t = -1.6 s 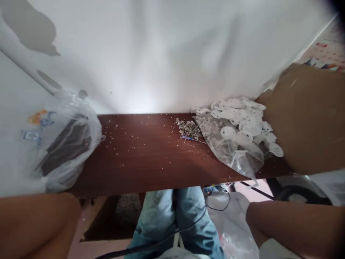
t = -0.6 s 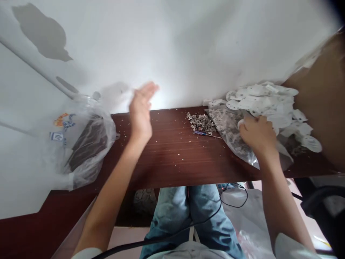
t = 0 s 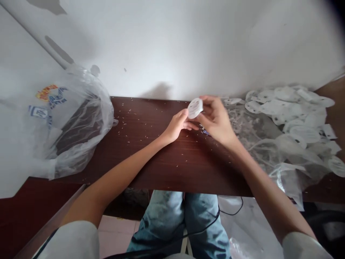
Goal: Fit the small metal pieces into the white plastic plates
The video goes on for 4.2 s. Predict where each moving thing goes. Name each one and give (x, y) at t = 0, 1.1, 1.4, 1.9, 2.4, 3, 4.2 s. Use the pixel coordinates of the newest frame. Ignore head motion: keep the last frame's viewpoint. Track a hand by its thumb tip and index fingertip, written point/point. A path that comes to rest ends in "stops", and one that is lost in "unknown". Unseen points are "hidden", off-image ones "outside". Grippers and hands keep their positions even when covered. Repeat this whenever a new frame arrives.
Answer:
round white plastic plate: (195, 109) (189, 117) (187, 115) (195, 117) (194, 119) (193, 122) (196, 127)
left hand: (190, 109)/(196, 112) (193, 113)/(192, 113) (190, 110)/(195, 112) (197, 118)/(199, 118) (191, 112)/(191, 114) (193, 114)/(191, 117) (198, 116)/(200, 125)
right hand: (200, 113)/(201, 96) (205, 112)/(205, 109) (200, 117)/(199, 113) (204, 115)/(203, 112) (202, 118)/(200, 115) stops

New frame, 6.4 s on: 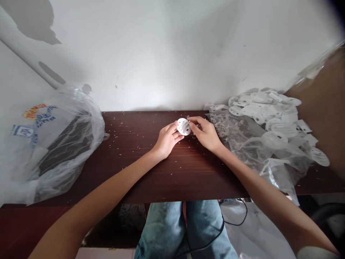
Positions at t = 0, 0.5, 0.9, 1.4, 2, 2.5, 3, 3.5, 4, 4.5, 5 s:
round white plastic plate: (183, 127) (185, 125) (183, 127) (180, 127) (175, 124) (174, 123) (175, 124) (176, 125) (179, 127) (174, 123) (176, 126)
small blue-handled screwdriver: hidden hidden hidden hidden (206, 142) (200, 130) (186, 129) (187, 129) (187, 129) (198, 123) (201, 128)
left hand: (179, 121)/(181, 123) (178, 120)/(183, 123) (184, 127)/(182, 129) (185, 130)/(183, 129) (180, 120)/(179, 120) (182, 125)/(178, 121) (181, 126)/(179, 126) (181, 128)/(177, 130) (183, 130)/(179, 135) (181, 126)/(178, 126) (182, 129)/(180, 127)
right hand: (190, 124)/(186, 121) (189, 123)/(187, 121) (186, 126)/(185, 125) (185, 127)/(185, 127) (197, 131)/(200, 128) (196, 130)/(196, 129) (186, 132)/(184, 130) (187, 130)/(185, 130) (187, 131)/(187, 131) (195, 123)/(194, 120) (198, 128)/(197, 130)

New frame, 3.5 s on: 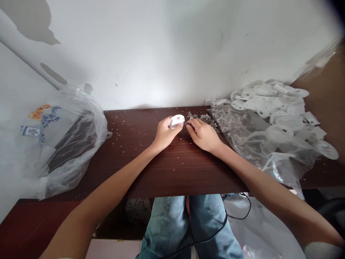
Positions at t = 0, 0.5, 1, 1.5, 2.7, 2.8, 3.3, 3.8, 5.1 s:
round white plastic plate: (177, 121) (180, 123) (174, 120) (177, 122) (182, 126) (183, 126) (185, 128) (186, 129) (192, 133)
small blue-handled screwdriver: (188, 124) (188, 125) (199, 119) (202, 123) (206, 123) (206, 125) (207, 119) (214, 128) (202, 125)
left hand: (182, 124)/(178, 126) (184, 126)/(180, 131) (182, 122)/(179, 123) (183, 125)/(181, 123) (184, 129)/(187, 124) (185, 129)/(187, 124) (186, 130)/(189, 126) (186, 131)/(190, 126) (187, 136)/(186, 129)
right hand: (188, 126)/(186, 126) (188, 127)/(189, 127) (196, 118)/(195, 116) (199, 123)/(198, 126) (203, 127)/(202, 127) (202, 130)/(201, 130) (204, 123)/(203, 122) (211, 137)/(212, 135) (189, 127)/(190, 127)

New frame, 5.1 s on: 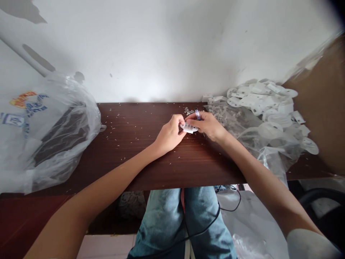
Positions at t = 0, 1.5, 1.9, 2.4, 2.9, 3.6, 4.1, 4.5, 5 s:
round white plastic plate: (189, 128) (189, 127) (190, 129) (188, 127) (189, 128) (174, 113) (177, 114) stops
small blue-handled screwdriver: (199, 119) (200, 128) (198, 128) (199, 129) (199, 129) (191, 117) (189, 120) (190, 122) (189, 124)
left hand: (184, 131)/(183, 123) (183, 130)/(184, 121) (184, 131)/(185, 122) (183, 129)/(186, 125) (185, 128)/(187, 128) (179, 117)/(173, 110) (180, 120)/(175, 110) (180, 119)/(174, 111) (181, 122)/(174, 116)

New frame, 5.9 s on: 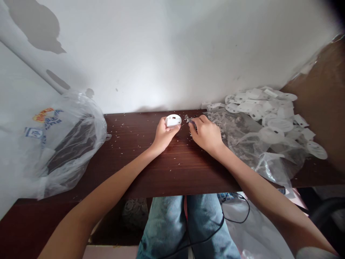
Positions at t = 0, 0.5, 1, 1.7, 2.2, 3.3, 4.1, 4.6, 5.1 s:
round white plastic plate: (173, 121) (180, 125) (183, 126) (177, 126) hidden (82, 147) stops
small blue-handled screwdriver: (194, 125) (199, 119) (196, 124) (197, 133) (195, 130) hidden (198, 127) (199, 129) (200, 124)
round white plastic plate: hidden hidden hidden hidden hidden (238, 94) (179, 121) (177, 119) (181, 121)
left hand: (179, 125)/(174, 120) (181, 129)/(182, 125) (186, 135)/(183, 116) (180, 133)/(174, 116) unknown
right hand: (192, 124)/(193, 124) (190, 118)/(192, 127) (186, 125)/(192, 128) (190, 118)/(189, 127) (188, 120)/(187, 126) (184, 133)/(183, 131) (196, 129)/(194, 130) (196, 131)/(196, 133) (199, 127)/(199, 126)

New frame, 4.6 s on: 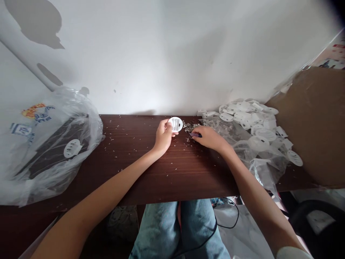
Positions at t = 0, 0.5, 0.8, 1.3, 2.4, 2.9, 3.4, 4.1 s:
small blue-handled screwdriver: (196, 135) (197, 130) (197, 132) (199, 128) (203, 136) (202, 131) (200, 123) (200, 124)
round white plastic plate: (175, 124) (179, 127) (179, 127) (180, 128) (180, 128) (182, 128) (181, 131) (183, 132)
left hand: (171, 121)/(172, 122) (175, 123)/(175, 123) (175, 124)/(175, 123) (177, 124)/(177, 124) (177, 128)/(179, 124) (178, 130)/(181, 124) (182, 128)/(181, 126) (182, 136)/(184, 126)
right hand: (193, 137)/(193, 138) (196, 133)/(196, 132) (195, 135)/(195, 133) (196, 131)/(195, 128) (203, 141)/(200, 139) (199, 134)/(200, 134) (194, 125)/(196, 128) (192, 124)/(195, 125)

